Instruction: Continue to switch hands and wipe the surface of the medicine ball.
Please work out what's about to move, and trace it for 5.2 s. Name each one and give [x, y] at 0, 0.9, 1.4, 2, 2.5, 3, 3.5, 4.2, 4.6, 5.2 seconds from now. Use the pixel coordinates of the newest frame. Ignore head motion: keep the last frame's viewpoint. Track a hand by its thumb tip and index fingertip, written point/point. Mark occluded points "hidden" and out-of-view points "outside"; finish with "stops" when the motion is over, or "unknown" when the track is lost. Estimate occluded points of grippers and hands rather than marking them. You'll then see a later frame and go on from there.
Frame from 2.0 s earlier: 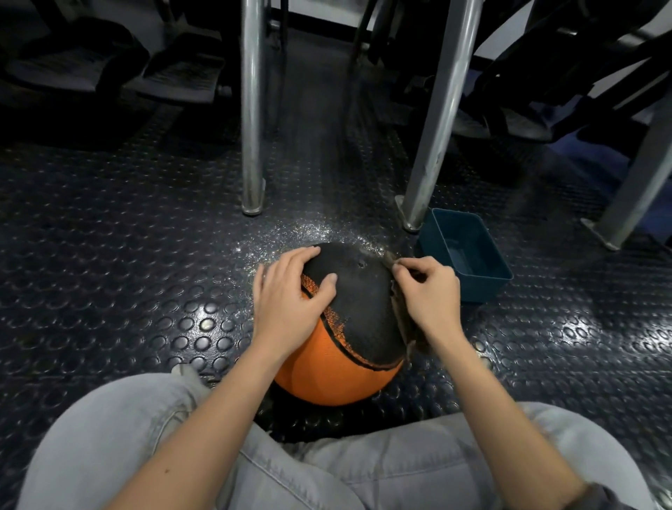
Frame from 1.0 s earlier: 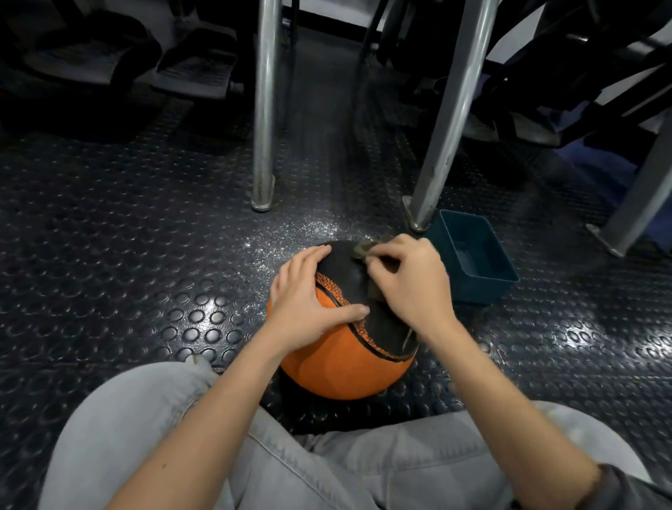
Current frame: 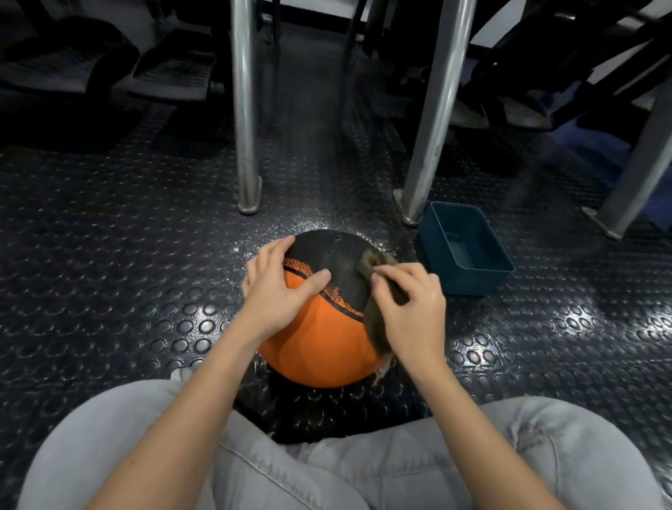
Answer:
orange and black medicine ball: [326, 308] [332, 307] [332, 309] [352, 292] [340, 308] [334, 308] [331, 308] [336, 312] stops
olive-brown cleaning rag: [376, 305] [396, 300] [409, 327] [424, 315] [393, 283] [384, 298] [383, 300] [408, 293] [411, 290] [385, 289]
left hand: [331, 269]/[297, 231] [323, 262]/[309, 233] [295, 247]/[264, 272] [336, 283]/[293, 264] [362, 320]/[328, 246] [345, 318]/[317, 242] [363, 318]/[330, 238] [371, 331]/[344, 245] [373, 337]/[351, 250] [373, 336]/[346, 247]
right hand: [375, 272]/[369, 268] [392, 251]/[389, 248] [411, 283]/[406, 284] [429, 284]/[428, 281] [383, 292]/[386, 275] [375, 287]/[373, 276] [371, 271]/[367, 271] [394, 251]/[390, 250] [396, 251]/[392, 248] [373, 262]/[369, 258]

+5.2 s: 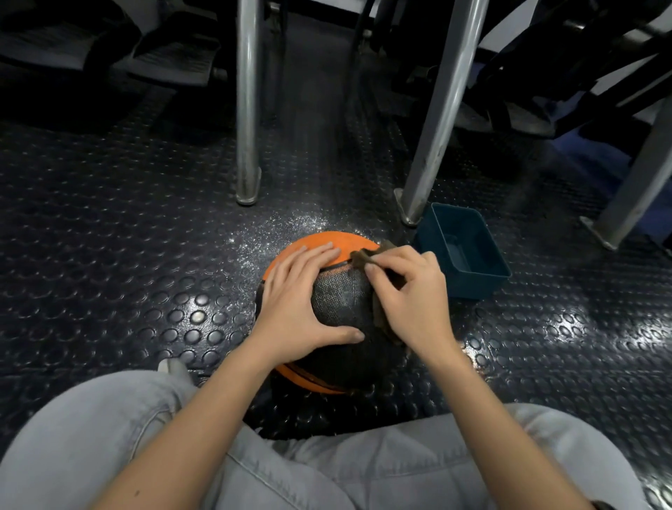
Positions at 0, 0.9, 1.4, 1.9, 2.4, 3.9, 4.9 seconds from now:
olive-brown cleaning rag: [382, 289] [372, 269] [368, 261] [399, 290] [379, 289] [367, 292] [371, 277]
left hand: [368, 336]/[344, 244] [367, 328]/[341, 239] [367, 332]/[345, 242] [371, 330]/[348, 241] [370, 321]/[344, 236] [357, 320]/[326, 228] [378, 330]/[342, 233]
right hand: [371, 261]/[367, 257] [360, 254]/[356, 251] [357, 251]/[353, 249] [376, 239]/[371, 239] [360, 260]/[355, 257] [360, 270]/[355, 269] [362, 266]/[357, 266]

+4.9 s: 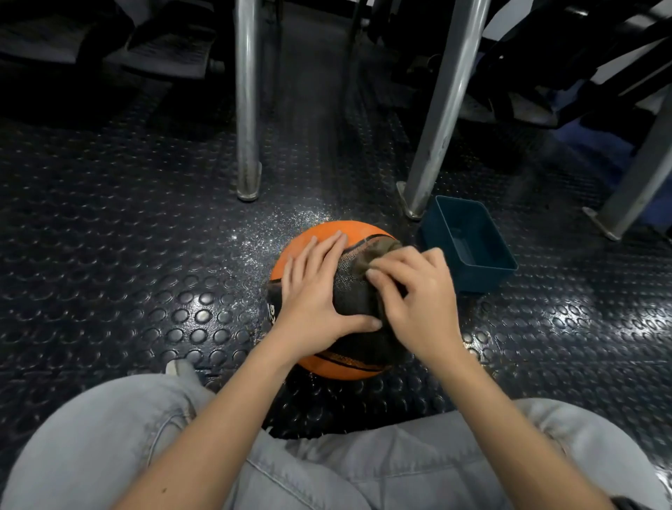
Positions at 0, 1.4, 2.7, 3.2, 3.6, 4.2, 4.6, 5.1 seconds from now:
orange and black medicine ball: [344, 300] [362, 302] [356, 299] [358, 299] [357, 299] [358, 300] [354, 283] [360, 279]
olive-brown cleaning rag: [382, 273] [424, 268] [404, 253] [399, 243] [374, 274] [376, 291] [365, 236] [375, 208]
left hand: [392, 327]/[351, 228] [396, 323]/[363, 236] [393, 320]/[351, 231] [398, 321]/[354, 230] [397, 316]/[352, 228] [392, 318]/[352, 227] [386, 310]/[334, 220] [384, 283]/[342, 206]
right hand: [373, 262]/[367, 262] [428, 248]/[421, 243] [410, 238]/[403, 227] [410, 227]/[399, 217] [387, 279]/[375, 267] [382, 300]/[371, 290] [370, 228]/[362, 217] [377, 188]/[371, 189]

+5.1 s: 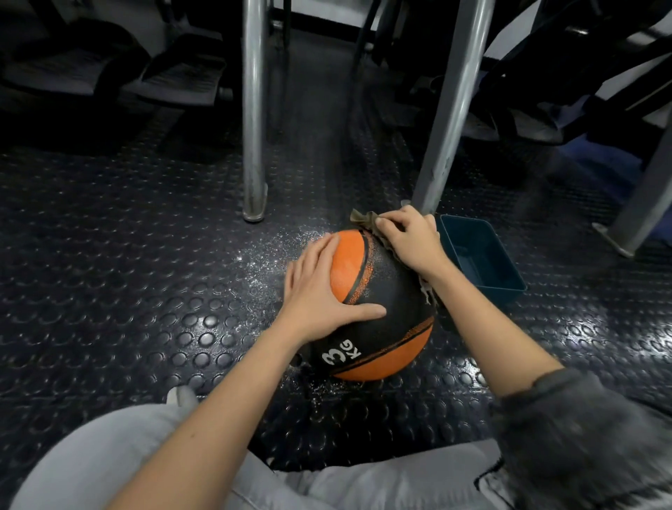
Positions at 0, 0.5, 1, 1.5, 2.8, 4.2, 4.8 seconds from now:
olive-brown cleaning rag: [378, 231] [378, 291] [389, 238] [390, 248] [407, 250] [406, 258] [403, 257]
left hand: [387, 309]/[344, 230] [385, 317]/[355, 236] [397, 334]/[349, 242] [395, 337]/[350, 245] [389, 333]/[341, 236] [396, 330]/[345, 236] [389, 331]/[340, 236]
right hand: [379, 212]/[373, 212] [376, 305]/[378, 296] [395, 228]/[392, 225] [393, 236]/[392, 230] [410, 251]/[409, 245] stops

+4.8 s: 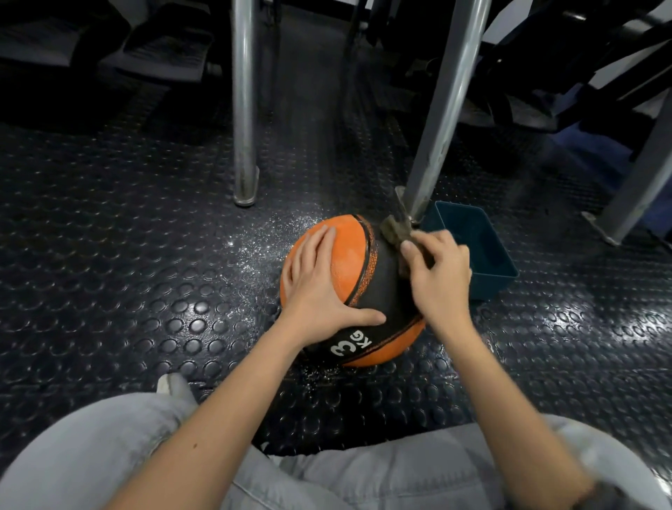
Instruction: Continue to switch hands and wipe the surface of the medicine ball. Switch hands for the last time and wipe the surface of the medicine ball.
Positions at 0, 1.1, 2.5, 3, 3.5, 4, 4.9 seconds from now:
orange and black medicine ball: [355, 290] [355, 291] [367, 299] [368, 298] [377, 297] [378, 300] [367, 286]
olive-brown cleaning rag: [400, 242] [379, 260] [334, 269] [315, 282] [321, 286] [312, 307] [344, 275]
left hand: [386, 316]/[336, 220] [354, 257]/[339, 226] [341, 261]/[340, 251] [306, 266]/[305, 253] [318, 262]/[318, 249] [300, 269]/[301, 259] [346, 286]/[358, 271]
right hand: [405, 238]/[405, 230] [380, 246]/[376, 236] [394, 229]/[385, 214] [400, 227]/[396, 214] [417, 231]/[410, 218] [413, 234]/[409, 219] [360, 291]/[368, 214]

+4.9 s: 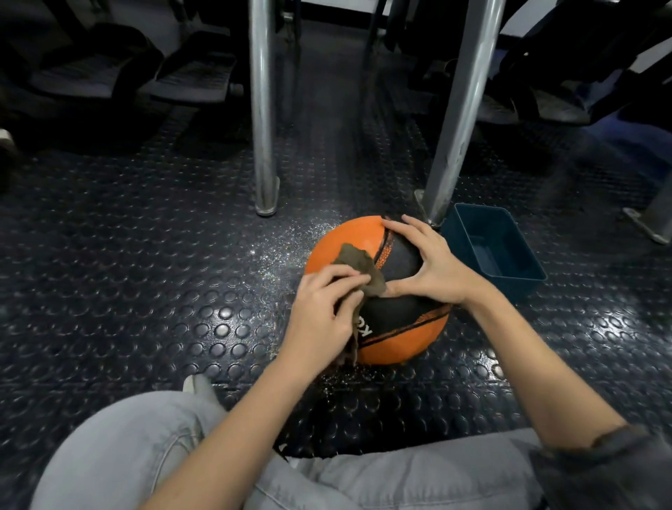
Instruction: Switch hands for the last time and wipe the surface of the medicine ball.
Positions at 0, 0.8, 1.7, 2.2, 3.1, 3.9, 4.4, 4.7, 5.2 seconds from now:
orange and black medicine ball: [378, 290] [378, 295] [389, 297] [390, 296] [383, 314] [374, 319] stops
olive-brown cleaning rag: [355, 280] [362, 252] [329, 321] [336, 319] [351, 291] [326, 289] [344, 289] [338, 295] [320, 292]
left hand: [358, 290]/[369, 276] [363, 259]/[370, 245] [316, 285]/[316, 269] [318, 283]/[316, 270] [361, 273]/[371, 260] [335, 244]/[347, 239] [361, 252]/[375, 250] [355, 251]/[370, 247] [341, 245]/[353, 238]
right hand: [371, 295]/[379, 219] [380, 309]/[383, 228] [400, 305]/[407, 230] [401, 308]/[409, 233] [376, 329]/[394, 228] [355, 326]/[385, 237] [345, 318]/[388, 237] [355, 313]/[394, 236] [347, 323]/[388, 239]

